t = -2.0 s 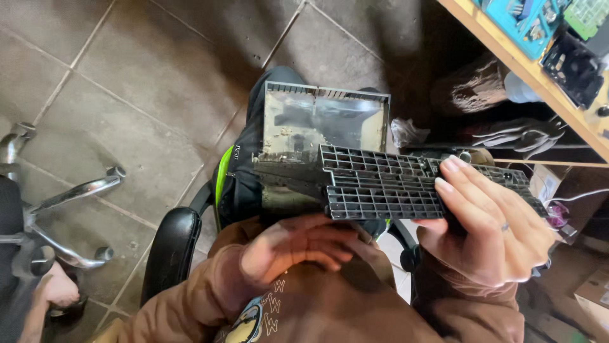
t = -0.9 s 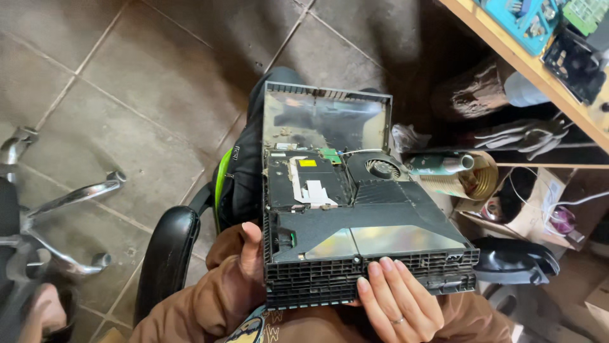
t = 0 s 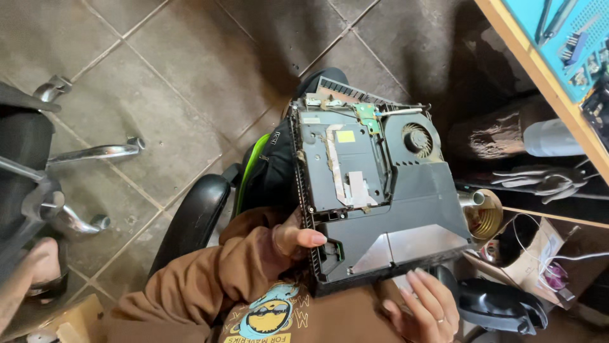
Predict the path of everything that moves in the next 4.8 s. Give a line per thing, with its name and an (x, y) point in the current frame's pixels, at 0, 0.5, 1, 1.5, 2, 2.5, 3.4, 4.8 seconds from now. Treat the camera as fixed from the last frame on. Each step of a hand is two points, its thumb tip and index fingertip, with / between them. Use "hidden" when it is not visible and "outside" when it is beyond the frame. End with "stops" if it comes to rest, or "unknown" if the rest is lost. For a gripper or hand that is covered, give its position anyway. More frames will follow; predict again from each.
opened black game console: (379, 189) (364, 166) (385, 131) (478, 162) (516, 216) (475, 221) (411, 202) (381, 195)
dusty black plastic console cover: (347, 94) (347, 94) (347, 94) (347, 94) (347, 94) (347, 94) (364, 100) (348, 110)
left hand: (321, 242)/(356, 193) (300, 224)/(322, 192) (332, 215)/(346, 179) (425, 269)/(425, 254) (301, 163)/(293, 155) (298, 159)/(295, 148) (319, 85)/(326, 78) (265, 99)/(270, 107)
right hand: (386, 304)/(401, 292) (412, 257)/(395, 223) (430, 186)/(422, 184) (514, 231)/(506, 227) (529, 285)/(517, 248) (517, 286)/(516, 258) (459, 240)/(451, 219) (425, 237)/(425, 234)

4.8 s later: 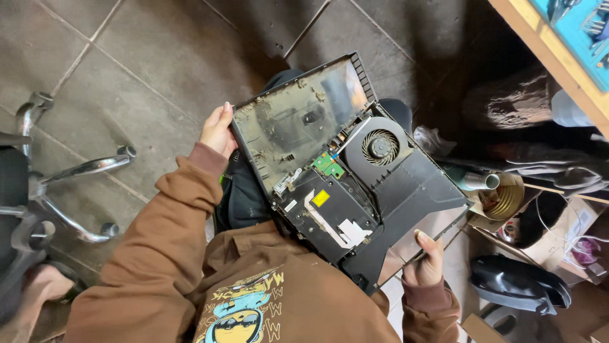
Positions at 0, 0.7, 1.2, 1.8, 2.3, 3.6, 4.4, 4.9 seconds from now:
dusty black plastic console cover: (303, 129) (317, 118) (309, 107) (288, 120) (279, 133) (292, 152) (317, 158) (339, 157)
left hand: (229, 106)/(238, 113) (236, 108)/(246, 109) (231, 114)/(236, 111) (220, 103)/(233, 116) (231, 124)/(234, 122) (237, 122)/(239, 123) (255, 103)/(266, 116) (257, 109)/(276, 115)
right hand: (419, 242)/(419, 238) (420, 251)/(425, 236) (422, 248)/(416, 228) (426, 245)/(421, 231) (431, 239)/(427, 226) (432, 239)/(439, 221) (417, 233)/(423, 237) (421, 233)/(429, 242)

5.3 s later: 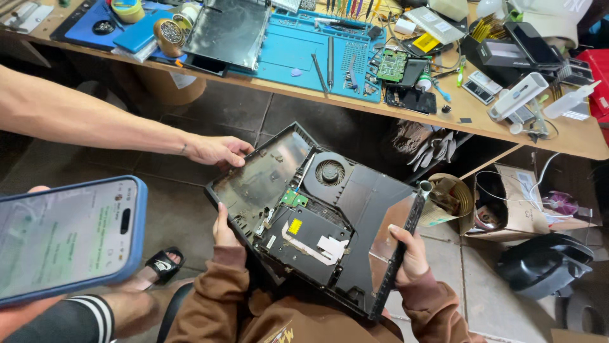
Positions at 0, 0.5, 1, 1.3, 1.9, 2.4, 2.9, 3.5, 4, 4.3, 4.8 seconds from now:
opened black game console: (341, 227) (370, 161) (373, 86) (366, 72) (353, 65) (354, 57) (357, 59) (358, 58) (356, 55) stops
dusty black plastic console cover: (268, 179) (288, 104) (285, 54) (272, 52) (270, 49) (276, 43) (280, 42) (281, 43) (279, 42) stops
left hand: (222, 210)/(230, 209) (238, 116)/(243, 123) (251, 53)/(250, 81) (245, 53)/(244, 82) (252, 52)/(249, 79) (277, 56)/(269, 81) (297, 77)/(278, 84) (298, 74)/(287, 87) (297, 78)/(288, 90) (296, 79)/(289, 90) (296, 84)/(284, 90)
right hand: (394, 233)/(406, 240) (432, 162)/(435, 165) (426, 66)/(426, 71) (413, 43)/(413, 48) (402, 30)/(401, 34) (396, 29)/(395, 34) (397, 27)/(406, 42) (394, 28)/(409, 41) (408, 14)/(410, 37) (391, 26)/(402, 38) (399, 26)/(412, 35)

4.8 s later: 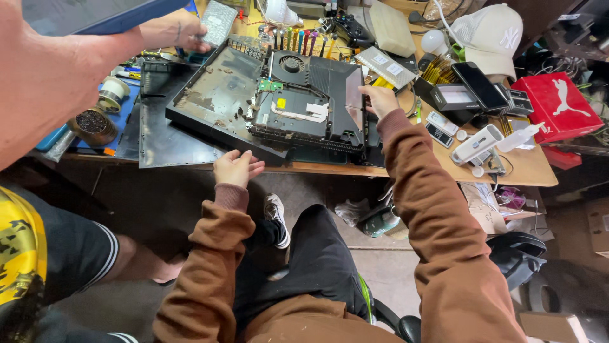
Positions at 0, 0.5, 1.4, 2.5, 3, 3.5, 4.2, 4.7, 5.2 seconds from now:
left hand: (252, 155)/(240, 157) (290, 231)/(293, 186) (265, 247)/(241, 229) (255, 269)/(206, 251) stops
right hand: (353, 86)/(366, 89) (348, 165)/(349, 116) (309, 245)/(327, 218) (302, 273)/(315, 239) (306, 265)/(313, 239) stops

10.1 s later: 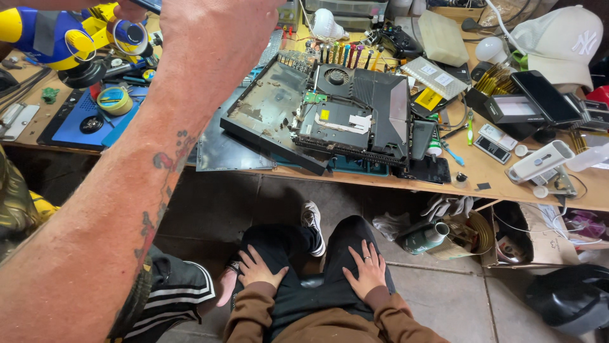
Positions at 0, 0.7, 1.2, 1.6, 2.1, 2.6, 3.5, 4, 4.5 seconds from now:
left hand: (291, 271)/(247, 247) (293, 271)/(249, 245) (296, 270)/(253, 242) (302, 267)/(265, 239) (300, 261)/(264, 233) (319, 245)/(269, 205) (311, 255)/(276, 226) stops
right hand: (341, 270)/(347, 247) (343, 270)/(353, 246) (359, 273)/(391, 255) (363, 274)/(394, 255) (362, 265)/(395, 248) stops

